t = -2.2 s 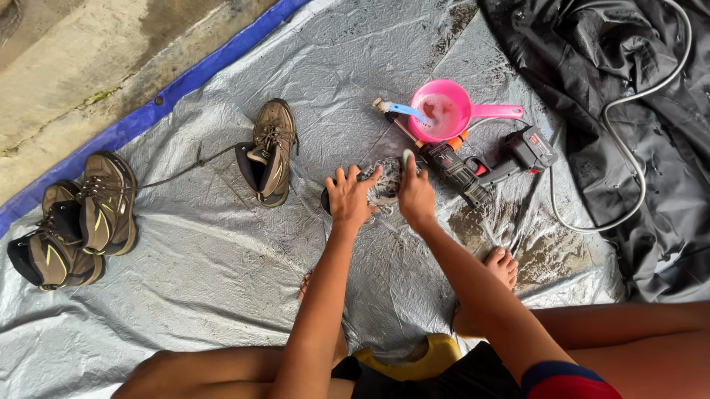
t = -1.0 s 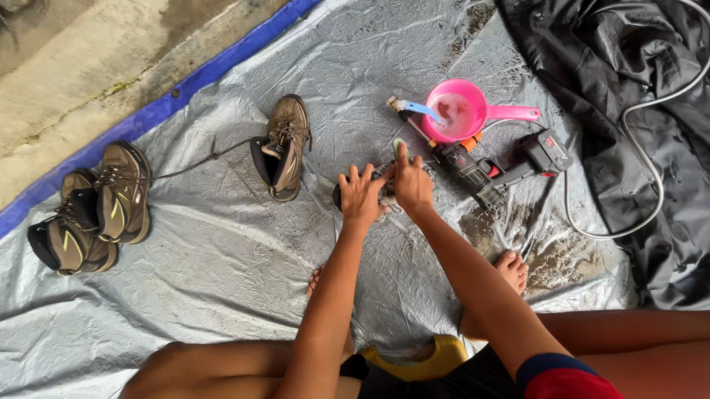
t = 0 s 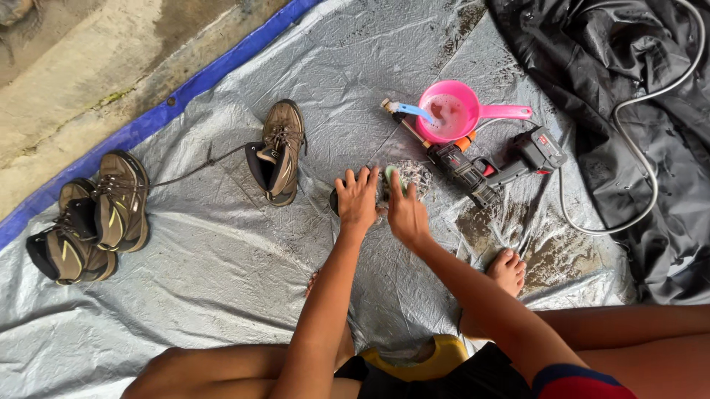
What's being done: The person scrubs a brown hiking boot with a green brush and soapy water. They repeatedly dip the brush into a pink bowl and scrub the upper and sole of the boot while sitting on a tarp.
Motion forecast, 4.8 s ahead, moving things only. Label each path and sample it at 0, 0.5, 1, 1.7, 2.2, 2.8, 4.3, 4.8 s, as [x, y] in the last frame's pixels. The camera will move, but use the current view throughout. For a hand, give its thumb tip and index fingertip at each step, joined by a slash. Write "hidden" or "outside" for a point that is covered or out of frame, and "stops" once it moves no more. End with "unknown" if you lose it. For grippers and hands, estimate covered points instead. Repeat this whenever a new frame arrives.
green scrub brush: [393, 178] [396, 199] [389, 188] [399, 198] [412, 193] [420, 191] [400, 164] [399, 182]
right hand: [392, 193]/[394, 168] [398, 217]/[397, 190] [393, 209]/[391, 182] [403, 219]/[400, 189] [406, 207]/[416, 185] [412, 204]/[424, 187] [397, 171]/[404, 155] [395, 199]/[403, 177]

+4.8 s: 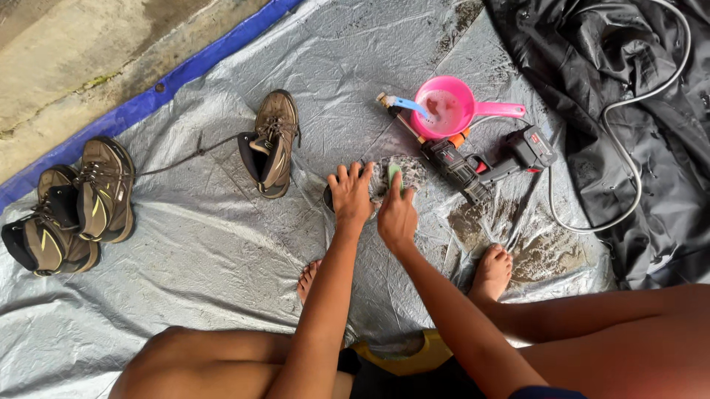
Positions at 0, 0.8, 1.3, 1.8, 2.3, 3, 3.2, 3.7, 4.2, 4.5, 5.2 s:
green scrub brush: [395, 176] [394, 154] [390, 167] [391, 181] [385, 175] [398, 182] [386, 169] [384, 185] [388, 177] [386, 168] [380, 164]
left hand: [378, 205]/[368, 166] [378, 203]/[367, 163] [369, 195]/[369, 166] [375, 203]/[370, 164] [364, 195]/[368, 164] [379, 205]/[369, 164] [378, 205]/[370, 164] [378, 205]/[370, 163] [378, 206]/[369, 163] [373, 204]/[371, 163] [371, 203]/[369, 166]
right hand: [390, 192]/[399, 171] [390, 165]/[394, 147] [388, 184]/[393, 159] [386, 202]/[393, 175] [381, 196]/[388, 169] [400, 211]/[400, 182] [390, 191]/[390, 163] [387, 208]/[387, 180] [389, 202]/[389, 173] [384, 188]/[384, 159] [386, 184]/[379, 155]

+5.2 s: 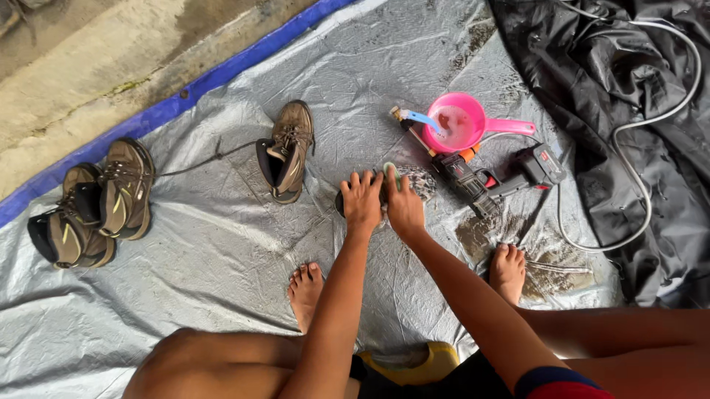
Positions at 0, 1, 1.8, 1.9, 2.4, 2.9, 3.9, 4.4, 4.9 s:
green scrub brush: [390, 174] [404, 199] [420, 177] [427, 169] [425, 176] [436, 168] [410, 158] [398, 153] [396, 154]
left hand: [380, 211]/[380, 176] [390, 212]/[382, 174] [395, 214]/[382, 173] [392, 214]/[382, 174] [379, 191]/[398, 178] [415, 189]/[372, 162] [399, 214]/[380, 165] [405, 205]/[378, 165] [397, 233]/[376, 176]
right hand: [395, 194]/[389, 165] [402, 218]/[407, 193] [414, 189]/[423, 170] [422, 181]/[432, 165] [417, 186]/[432, 168] [427, 181]/[444, 162] [446, 120]/[463, 124] [398, 166]/[398, 155] [396, 172]/[398, 153]

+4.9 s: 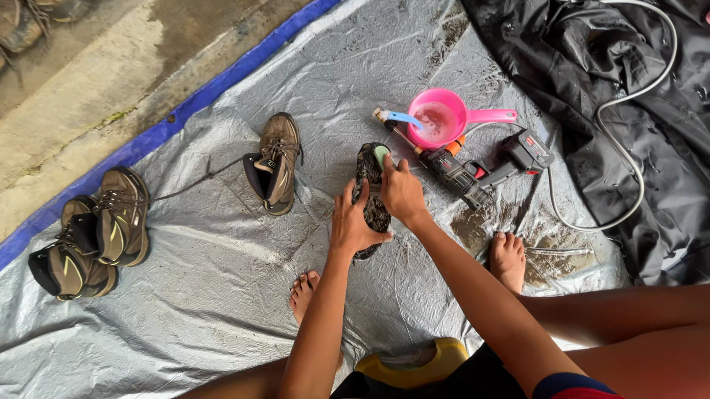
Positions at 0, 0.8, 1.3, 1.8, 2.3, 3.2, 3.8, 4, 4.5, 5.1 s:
green scrub brush: [383, 157] [386, 175] [389, 161] [388, 140] [381, 156] [376, 135] [375, 138] [369, 142] [372, 138] [361, 157]
left hand: [390, 236]/[365, 181] [387, 231]/[368, 178] [389, 234]/[370, 179] [397, 237]/[372, 180] [392, 241]/[371, 185] [398, 229]/[368, 184] [394, 255]/[373, 190] [396, 254]/[374, 192] [400, 252]/[374, 193] [396, 245]/[374, 189]
right hand: [385, 175]/[385, 157] [392, 199]/[392, 174] [391, 191]/[393, 159] [390, 158]/[390, 136] [374, 184]/[382, 153] [377, 155]/[377, 129] [377, 160]/[373, 134] [372, 164]/[370, 139] [374, 156]/[368, 134] [368, 182]/[360, 154]

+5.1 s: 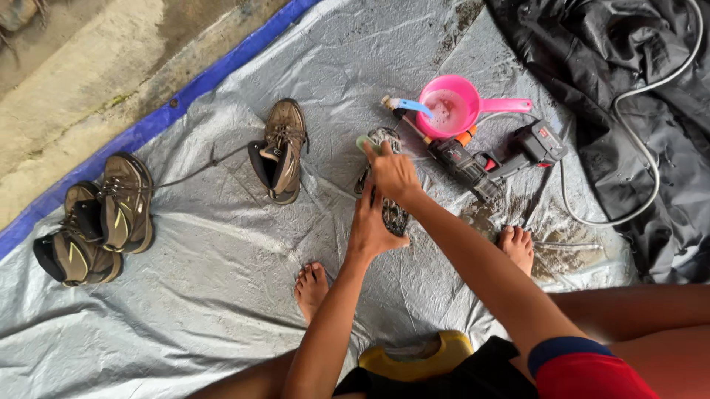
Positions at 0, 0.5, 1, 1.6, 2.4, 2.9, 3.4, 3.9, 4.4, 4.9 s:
soapy brown hiking boot: [386, 193] [384, 185] [385, 193] [385, 191] [384, 186] [382, 187] [378, 182] stops
green scrub brush: [367, 146] [380, 172] [377, 128] [383, 128] [397, 127] [404, 167] [406, 154] [389, 155] [376, 153] [385, 175]
left hand: [403, 238]/[381, 180] [406, 239]/[381, 179] [403, 245]/[378, 183] [400, 245]/[375, 182] [392, 242]/[370, 178] [384, 241]/[369, 180] [371, 237]/[366, 179] [374, 211]/[365, 163] [379, 208]/[372, 173] [381, 200]/[373, 163]
right hand: [374, 173]/[366, 144] [381, 193]/[380, 170] [380, 148]/[375, 129] [383, 138]/[380, 124] [399, 134]/[393, 123] [404, 184]/[407, 161] [403, 178]/[404, 151] [390, 174]/[386, 151] [381, 170]/[372, 147] [390, 193]/[383, 171]

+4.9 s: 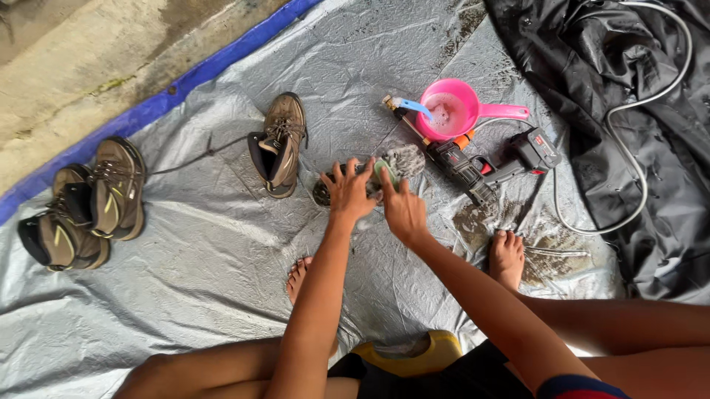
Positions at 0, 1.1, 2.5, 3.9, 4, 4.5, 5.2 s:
green scrub brush: [384, 173] [391, 156] [404, 173] [416, 175] stops
left hand: [378, 198]/[372, 161] [377, 199]/[373, 163] [380, 187]/[384, 147] [388, 189]/[392, 154] stops
right hand: [388, 191]/[382, 169] [393, 174]/[388, 150] [400, 193]/[401, 167] [413, 196]/[412, 170] [413, 187]/[413, 163] stops

